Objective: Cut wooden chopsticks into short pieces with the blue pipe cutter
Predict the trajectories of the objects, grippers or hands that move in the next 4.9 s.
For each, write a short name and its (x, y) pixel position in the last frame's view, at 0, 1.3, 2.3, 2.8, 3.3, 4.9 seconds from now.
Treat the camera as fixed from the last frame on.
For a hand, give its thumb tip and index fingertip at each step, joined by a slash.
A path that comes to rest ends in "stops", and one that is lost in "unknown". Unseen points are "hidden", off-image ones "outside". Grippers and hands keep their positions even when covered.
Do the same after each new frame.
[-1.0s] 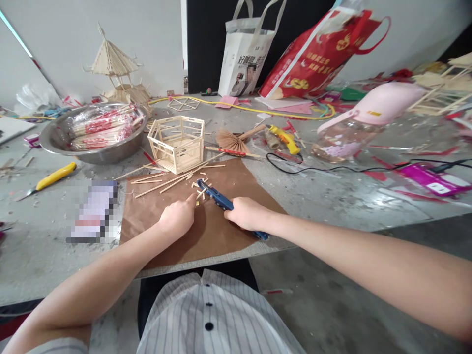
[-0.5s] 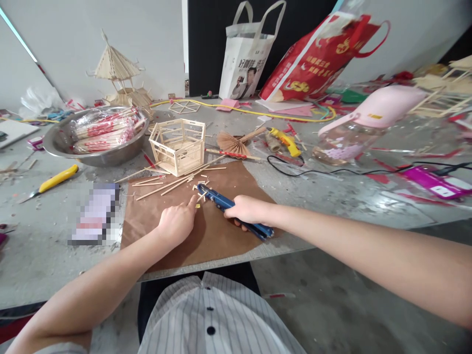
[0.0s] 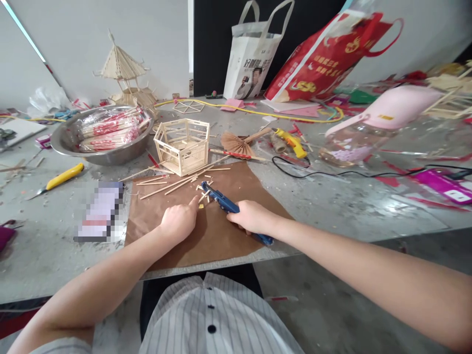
blue pipe cutter: (232, 207) (248, 193) (248, 173) stops
wooden chopstick: (203, 197) (198, 197) (196, 195) (196, 194) (195, 194) (178, 185)
left hand: (194, 210)/(196, 198) (192, 204)/(187, 208) (189, 202)/(186, 200) (189, 203)/(185, 201) (189, 202)/(184, 203) (175, 190)/(168, 189)
right hand: (228, 216)/(234, 222) (243, 202)/(247, 204) (203, 163)/(206, 154) (208, 140)/(209, 146) unknown

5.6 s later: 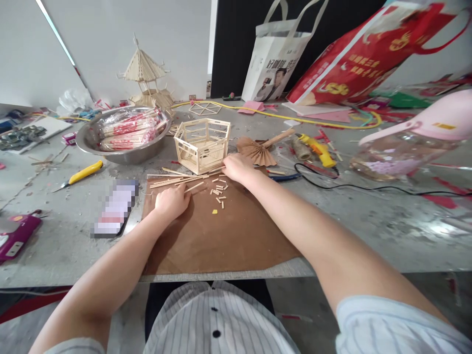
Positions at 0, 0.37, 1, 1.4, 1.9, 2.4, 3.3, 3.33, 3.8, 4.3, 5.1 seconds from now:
right hand: (222, 170)/(224, 169) (230, 176)/(220, 176) (222, 180)/(217, 180) (225, 181)/(220, 179) (221, 176)/(215, 174) (222, 187)/(219, 185) (221, 186)/(217, 186) (221, 186)/(217, 186) (219, 196)/(218, 192) (218, 197)/(212, 194) (219, 185)/(215, 187)

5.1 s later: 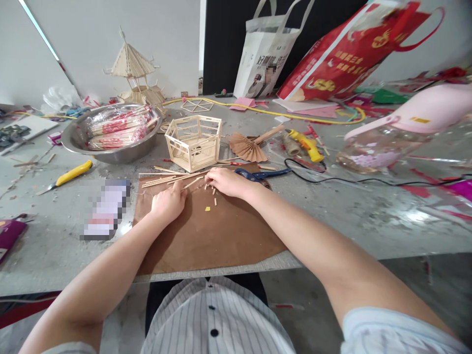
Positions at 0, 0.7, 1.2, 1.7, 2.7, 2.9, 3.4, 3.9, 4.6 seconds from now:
blue pipe cutter: (258, 180) (258, 180) (258, 180) (258, 180) (258, 180) (258, 180) (261, 184) (305, 132) (303, 163)
wooden chopstick: (191, 183) (190, 183) (189, 183) (196, 186) (206, 190) (210, 191) (207, 188) stops
left hand: (185, 192)/(181, 185) (183, 192)/(180, 189) (179, 193)/(179, 191) (188, 194)/(189, 188) (195, 200)/(198, 194) (197, 203)/(197, 197) (197, 200)/(194, 199) stops
right hand: (211, 183)/(207, 184) (221, 203)/(216, 204) (218, 203)/(212, 200) (212, 198)/(212, 198) (216, 182)/(219, 184) (229, 185)/(231, 185) (262, 191)/(270, 192) (286, 159)/(296, 156) (298, 173)/(308, 172)

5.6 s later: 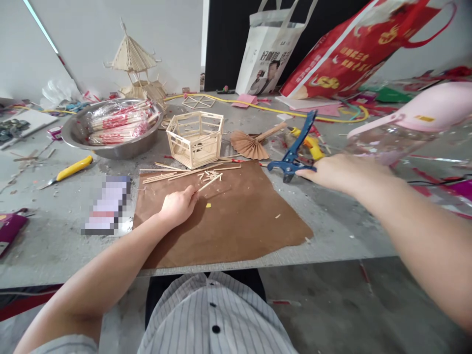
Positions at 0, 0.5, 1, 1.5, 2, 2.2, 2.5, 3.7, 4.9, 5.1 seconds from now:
blue pipe cutter: (296, 160) (291, 162) (283, 163) (270, 167) (219, 187) (222, 175) (222, 174) (260, 182) (245, 193) (243, 193)
wooden chopstick: (209, 184) (206, 183) (207, 182) (196, 174) (191, 185) (192, 185) (193, 186) (206, 176) (210, 179) (210, 179)
left hand: (197, 196)/(194, 196) (197, 195)/(194, 195) (196, 195)/(194, 195) (200, 191)/(195, 178) (201, 192)/(201, 188) (201, 190)/(201, 191) (204, 191)/(206, 191) (198, 190)/(198, 193) (200, 193)/(202, 195) (200, 193)/(202, 195)

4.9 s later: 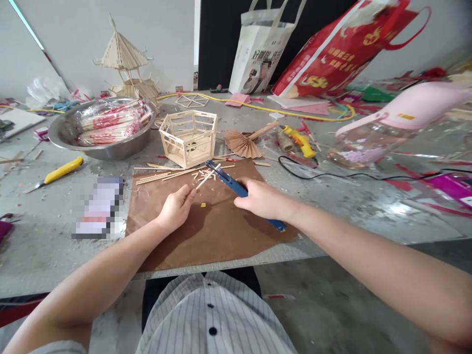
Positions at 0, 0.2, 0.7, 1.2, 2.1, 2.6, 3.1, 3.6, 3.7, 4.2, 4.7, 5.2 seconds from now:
blue pipe cutter: (240, 192) (238, 193) (239, 192) (239, 191) (231, 195) (229, 194) (229, 194) (235, 194) (233, 194) (231, 193) stops
wooden chopstick: (206, 178) (206, 178) (206, 179) (207, 180) (202, 189) stops
left hand: (195, 192)/(197, 195) (196, 192)/(197, 195) (196, 193)/(198, 197) (197, 193)/(198, 197) (197, 200)/(192, 202) stops
right hand: (236, 199)/(235, 192) (234, 201)/(232, 190) (237, 200)/(234, 195) (241, 199)/(239, 199) (216, 174)/(231, 202) (214, 175)/(231, 202) (216, 176)/(232, 202) (223, 171)/(229, 198) (221, 172)/(228, 198) (218, 201)/(231, 204) (228, 201)/(231, 205) (226, 200)/(231, 206)

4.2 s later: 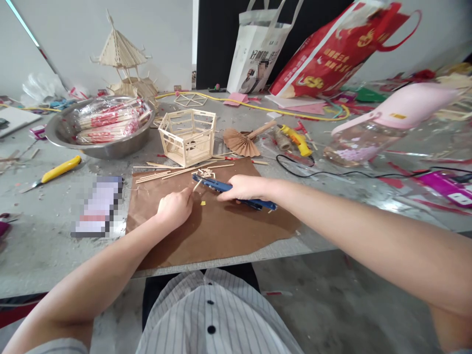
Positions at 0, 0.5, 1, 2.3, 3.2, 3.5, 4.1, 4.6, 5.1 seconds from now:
right hand: (217, 198)/(230, 201) (227, 199)/(231, 202) (225, 198)/(231, 203) (215, 195)/(227, 201) (222, 197)/(229, 204) (221, 197)/(229, 204) (221, 197)/(229, 204) (219, 197)/(228, 205) (217, 197)/(226, 205)

